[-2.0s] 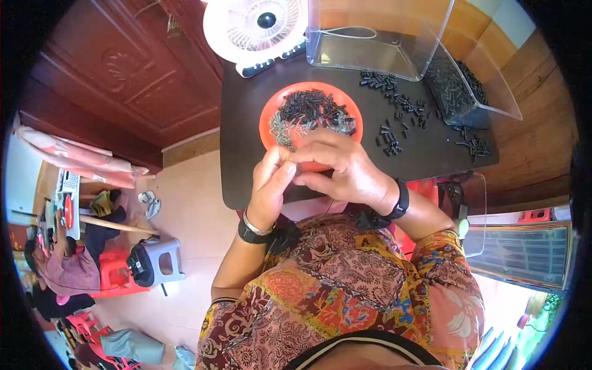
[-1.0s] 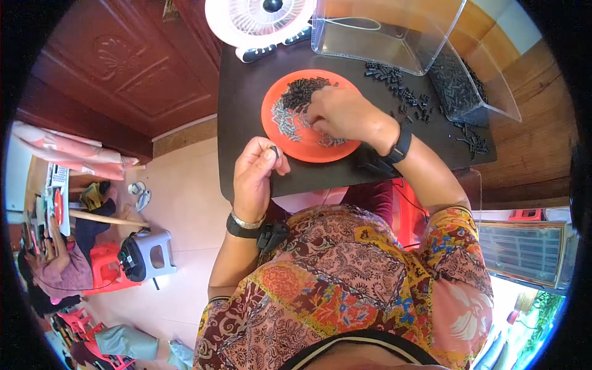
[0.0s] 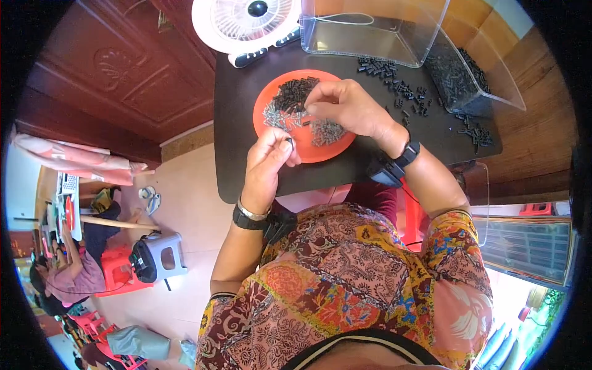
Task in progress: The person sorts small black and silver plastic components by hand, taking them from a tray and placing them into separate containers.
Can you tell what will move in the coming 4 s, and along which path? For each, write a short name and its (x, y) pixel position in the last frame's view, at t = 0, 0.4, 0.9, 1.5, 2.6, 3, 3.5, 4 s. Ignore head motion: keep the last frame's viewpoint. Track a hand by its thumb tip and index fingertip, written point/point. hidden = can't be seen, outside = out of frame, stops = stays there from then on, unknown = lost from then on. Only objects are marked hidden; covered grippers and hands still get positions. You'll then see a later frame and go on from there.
small black plastic sleeve: (290, 141) (294, 136) (286, 128) (270, 137) (303, 137) (306, 140) (313, 147) (299, 126)
left hand: (286, 141)/(292, 146) (292, 135)/(295, 142) (281, 127)/(290, 131) (265, 137)/(274, 140) (294, 131)/(303, 139) (303, 140)/(307, 142) (311, 146)/(319, 143) (297, 130)/(296, 138)
right hand: (311, 111)/(309, 110) (304, 115)/(300, 114) (293, 126)/(292, 125) (309, 120)/(308, 117) (312, 128)/(310, 125) (314, 133)/(312, 126) (318, 142)/(320, 138) (311, 143)/(300, 120)

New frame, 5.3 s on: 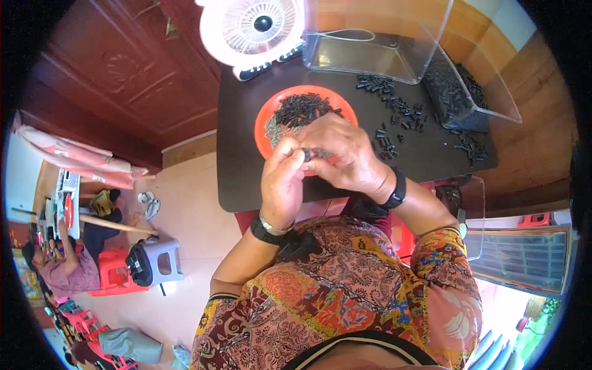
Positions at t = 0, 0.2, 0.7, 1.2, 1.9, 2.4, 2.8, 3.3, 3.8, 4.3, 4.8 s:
small black plastic sleeve: hidden hidden hidden hidden hidden hidden (263, 142) (256, 145) (256, 157) (259, 157) (263, 151)
left hand: (293, 153)/(303, 155) (292, 153)/(306, 153) (265, 146)/(276, 147) (276, 151)/(287, 153) (298, 159)/(313, 155) (265, 154)/(279, 153) (253, 138)/(267, 144) (249, 143)/(259, 149) (249, 155)/(258, 160) (253, 157)/(262, 161) (257, 150)/(266, 153)
right hand: (304, 163)/(305, 145) (304, 169)/(302, 147) (431, 72)/(431, 66) (385, 127)/(379, 119) (309, 157)/(305, 150) (278, 165)/(270, 147) (318, 147)/(319, 143) (312, 140)/(315, 138) (294, 152)/(295, 149) (305, 143)/(302, 140) (289, 147)/(290, 144)

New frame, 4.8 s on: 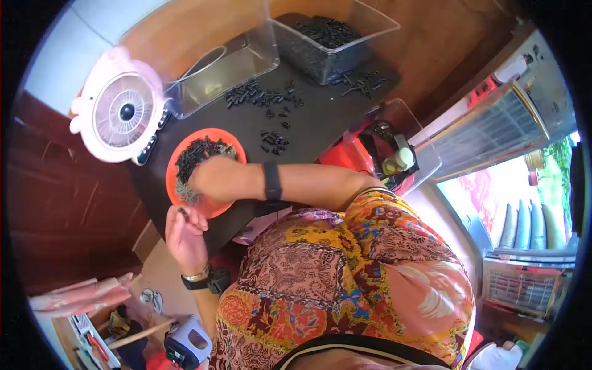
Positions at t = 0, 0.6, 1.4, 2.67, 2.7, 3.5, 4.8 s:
small black plastic sleeve: (183, 213) (204, 198) (178, 214) (190, 218) (191, 218) (192, 212) (200, 225)
left hand: (178, 216)/(186, 212) (196, 201)/(207, 195) (169, 217)/(180, 213) (182, 221)/(195, 219) (183, 220)/(196, 219) (188, 214)/(198, 214) (195, 226)/(203, 226)
right hand: (206, 192)/(206, 188) (200, 192)/(200, 194) (295, 107)/(293, 103) (263, 145)/(260, 141) (261, 144)/(257, 141) (216, 170)/(209, 165) (255, 102)/(255, 101)

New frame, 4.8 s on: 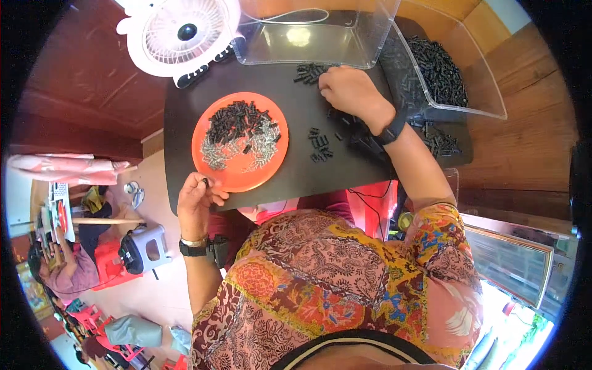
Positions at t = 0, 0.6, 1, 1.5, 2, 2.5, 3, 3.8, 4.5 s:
small black plastic sleeve: (205, 182) (182, 204) (183, 203) (187, 202) (191, 197) (200, 178) (194, 183) (199, 193) (204, 192)
left hand: (200, 182)/(208, 183) (177, 207)/(185, 206) (177, 203)/(186, 204) (181, 202)/(190, 202) (186, 197)/(194, 197) (192, 179)/(205, 179) (188, 185)/(200, 185) (193, 193)/(202, 193) (197, 192)/(206, 193)
right hand: (326, 91)/(327, 89) (328, 86)/(329, 83) (347, 106)/(345, 101) (339, 108)/(339, 104) (333, 80)/(336, 78) (338, 86)/(335, 81) (284, 120)/(283, 114) (360, 94)/(362, 88) (375, 99)/(373, 99)

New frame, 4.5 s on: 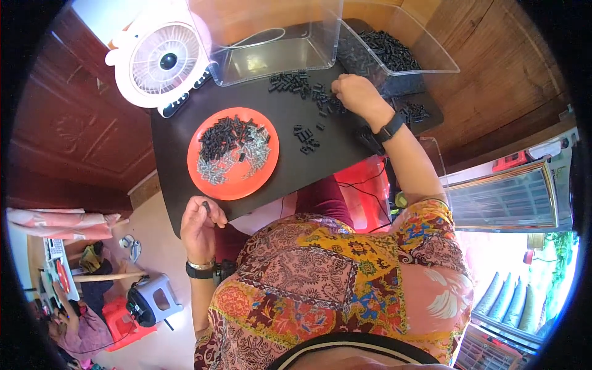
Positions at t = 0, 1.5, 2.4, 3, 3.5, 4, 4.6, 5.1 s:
small black plastic sleeve: (205, 205) (224, 191) (234, 196) (227, 193) (226, 189) (226, 191) (224, 198) (224, 185)
left hand: (199, 206)/(208, 207) (215, 191)/(227, 194) (226, 193)/(237, 194) (219, 194)/(229, 198) (222, 190)/(229, 195) (219, 193)/(230, 197) (215, 195)/(228, 199) (217, 187)/(226, 190)
right hand: (341, 92)/(340, 93) (222, 177)/(216, 174) (229, 181)/(225, 184) (230, 183)/(222, 182) (228, 177)/(221, 178) (227, 179)/(220, 182) (228, 183)/(221, 184) (232, 198)/(218, 176)

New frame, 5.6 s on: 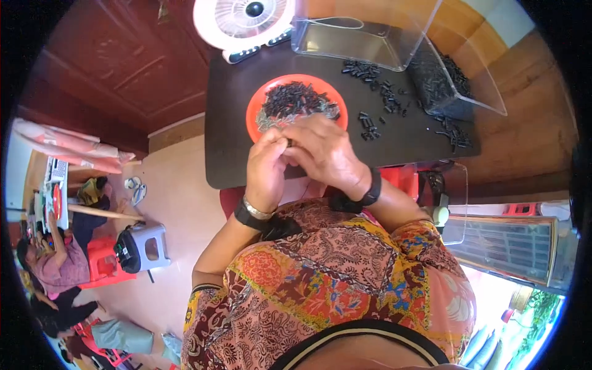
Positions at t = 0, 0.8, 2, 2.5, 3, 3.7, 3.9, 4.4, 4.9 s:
small black plastic sleeve: hidden hidden (310, 122) (273, 138) (275, 131) (279, 132) (278, 133) (270, 129) (237, 140)
left hand: (280, 139)/(291, 141) (248, 137)/(259, 140) (278, 139)/(293, 143) (266, 137)/(276, 139) (267, 129)/(279, 129) (269, 129)/(281, 132) (268, 131)/(279, 135) (263, 129)/(275, 123) (231, 142)/(239, 146)
right hand: (291, 152)/(285, 132) (445, 59)/(452, 44) (320, 121)/(311, 117) (280, 142)/(271, 133) (284, 138)/(273, 128) (288, 136)/(279, 126) (289, 132)/(285, 124) (276, 138)/(268, 125) (296, 129)/(292, 127)

